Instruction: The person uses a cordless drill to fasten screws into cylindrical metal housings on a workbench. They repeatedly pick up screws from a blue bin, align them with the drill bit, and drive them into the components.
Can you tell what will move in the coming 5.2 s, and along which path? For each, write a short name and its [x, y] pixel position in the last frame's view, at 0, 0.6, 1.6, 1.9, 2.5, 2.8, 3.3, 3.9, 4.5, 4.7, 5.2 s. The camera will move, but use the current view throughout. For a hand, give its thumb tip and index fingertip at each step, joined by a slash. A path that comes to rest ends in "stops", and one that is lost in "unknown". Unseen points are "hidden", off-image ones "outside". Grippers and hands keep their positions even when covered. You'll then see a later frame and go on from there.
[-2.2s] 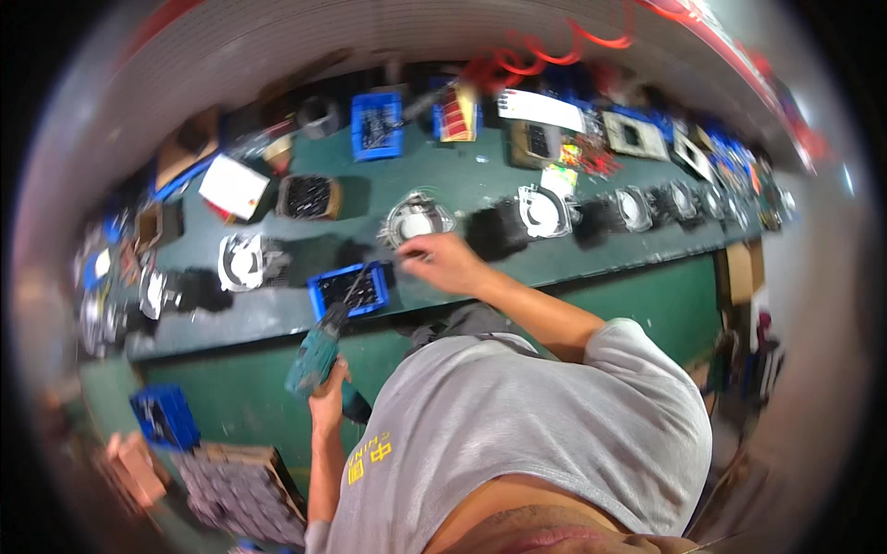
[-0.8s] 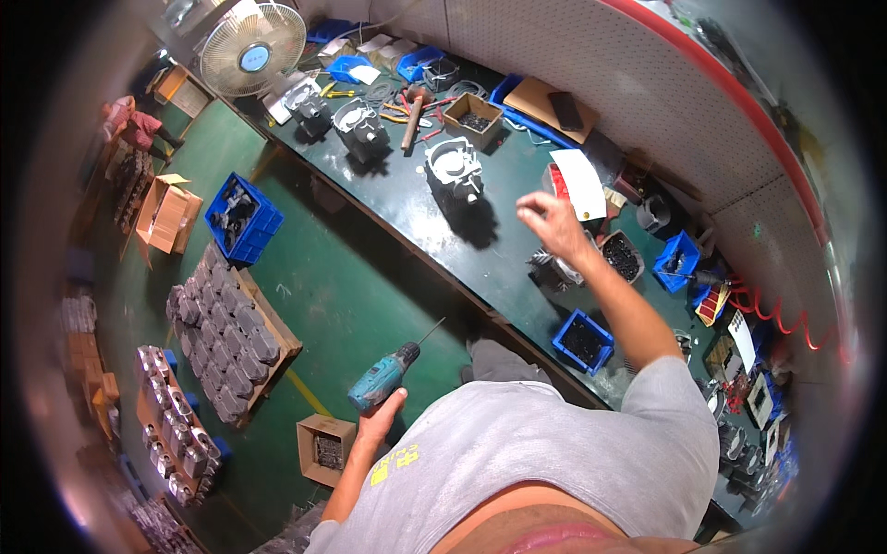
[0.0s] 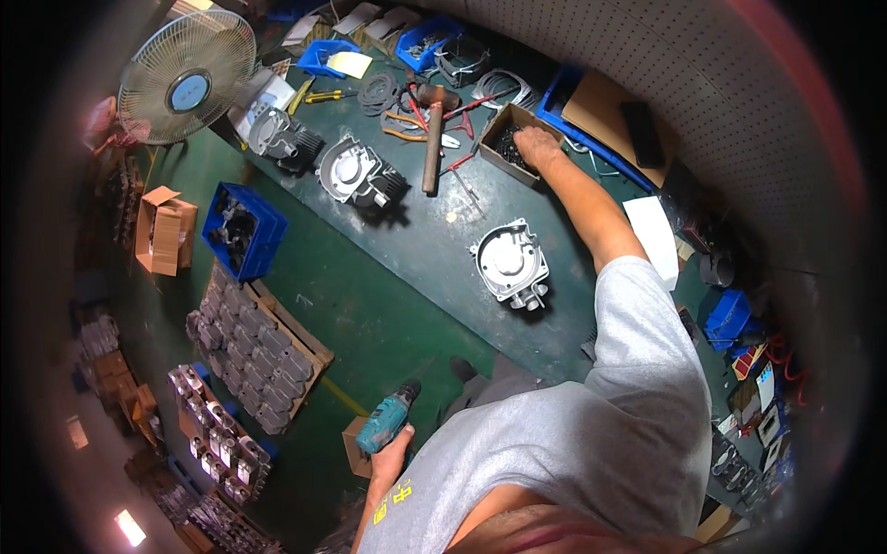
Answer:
teal cordless drill: [387, 420] [382, 417] [385, 436] [414, 490] [477, 507] [506, 501] [602, 504] [703, 469] [714, 469] stops
small black screw: hidden hidden [588, 240] [572, 422] [612, 495] [618, 506] [671, 463] hidden hidden hidden hidden
left hand: [410, 430]/[405, 423] [407, 428]/[403, 425] [412, 449]/[408, 440] [441, 498]/[439, 486] [492, 518]/[498, 507] [515, 512]/[520, 502] [602, 513]/[610, 500] [691, 488]/[694, 467] [700, 488]/[708, 465] [703, 488]/[710, 465] [701, 487]/[702, 465]
right hand: [524, 146]/[522, 143] [528, 150]/[524, 147] [593, 251]/[586, 243] [574, 431]/[572, 419] [615, 500]/[615, 491] [623, 509]/[620, 501] [673, 465]/[675, 462] [690, 427]/[692, 416] [704, 430]/[722, 420] [697, 425]/[713, 410] [694, 425]/[713, 412]

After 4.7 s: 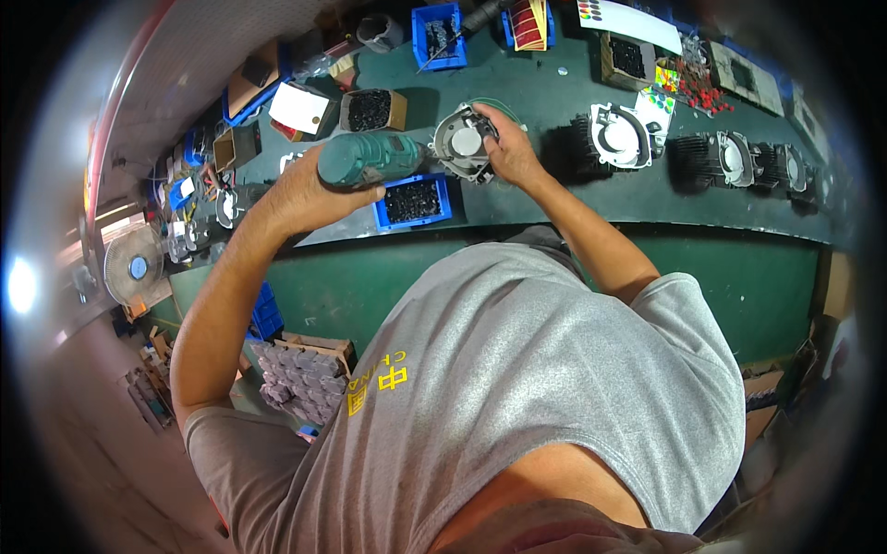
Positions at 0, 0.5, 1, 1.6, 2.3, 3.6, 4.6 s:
teal cordless drill: [366, 161] [363, 164] [366, 171] [364, 174] stops
left hand: [382, 195]/[372, 165] [386, 196]/[377, 174] [377, 204]/[367, 176] [371, 200]/[361, 177] [372, 208]/[367, 183] stops

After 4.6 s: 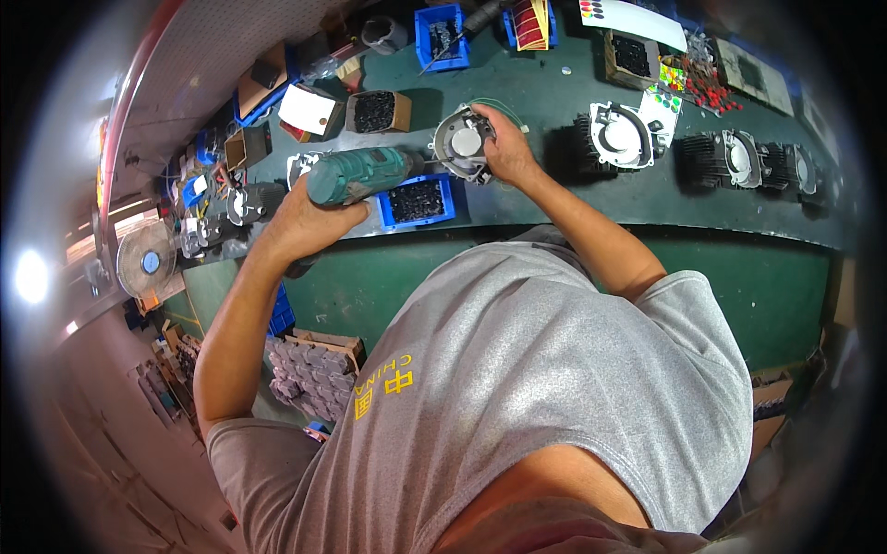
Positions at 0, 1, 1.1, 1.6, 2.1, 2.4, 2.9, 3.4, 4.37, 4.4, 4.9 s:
teal cordless drill: [355, 176] [356, 181] [356, 180] [368, 173] [380, 163] [371, 165] [362, 168] [300, 202] [336, 241] [336, 239] [332, 245]
left hand: [364, 208]/[365, 184] [368, 212]/[366, 188] [365, 212]/[361, 184] [372, 199]/[361, 165] [379, 199]/[368, 171] [370, 202]/[362, 171] [366, 207]/[355, 174] [324, 223]/[320, 204] [364, 252]/[358, 238] stops
right hand: [490, 136]/[476, 106] [491, 138]/[477, 107] [491, 137]/[476, 107] [494, 137]/[477, 107] [496, 138]/[480, 105] [482, 143]/[467, 114] [463, 160]/[455, 151] [465, 95]/[465, 89] [454, 145]/[455, 141] [453, 146]/[454, 141] [511, 105]/[519, 77]

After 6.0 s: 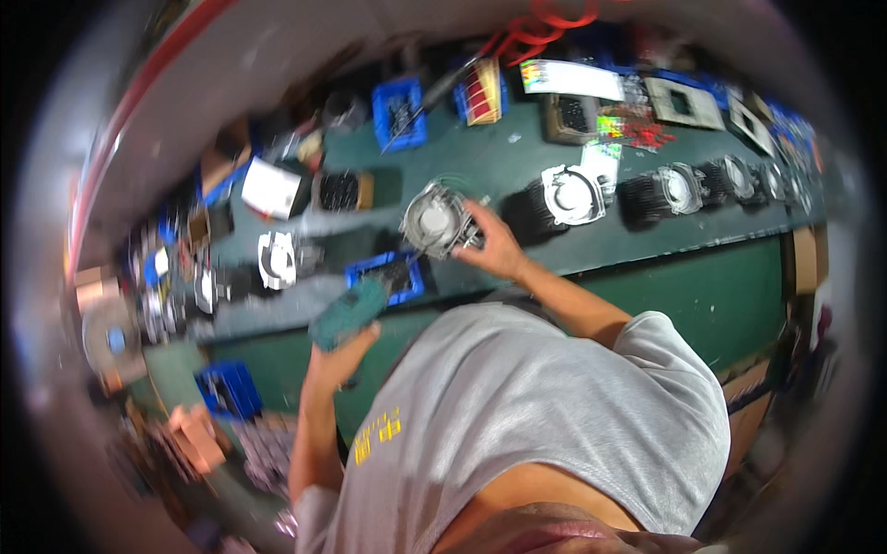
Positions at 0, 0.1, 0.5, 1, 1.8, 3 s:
teal cordless drill: [348, 313] [341, 312] [376, 260] [412, 259] [582, 291] [785, 297]
cylindrical metal housing with green wire: [438, 222] [432, 224] [425, 200] stops
left hand: [374, 329]/[373, 300] [370, 328]/[368, 302] [412, 282]/[403, 258] [434, 290]/[434, 264] [579, 327]/[585, 308] [781, 308]/[780, 297]
right hand: [458, 252]/[467, 202] [457, 256]/[464, 205] [485, 246]/[491, 201] [532, 261]/[534, 250] [571, 381]/[571, 381] [779, 328]/[771, 313]

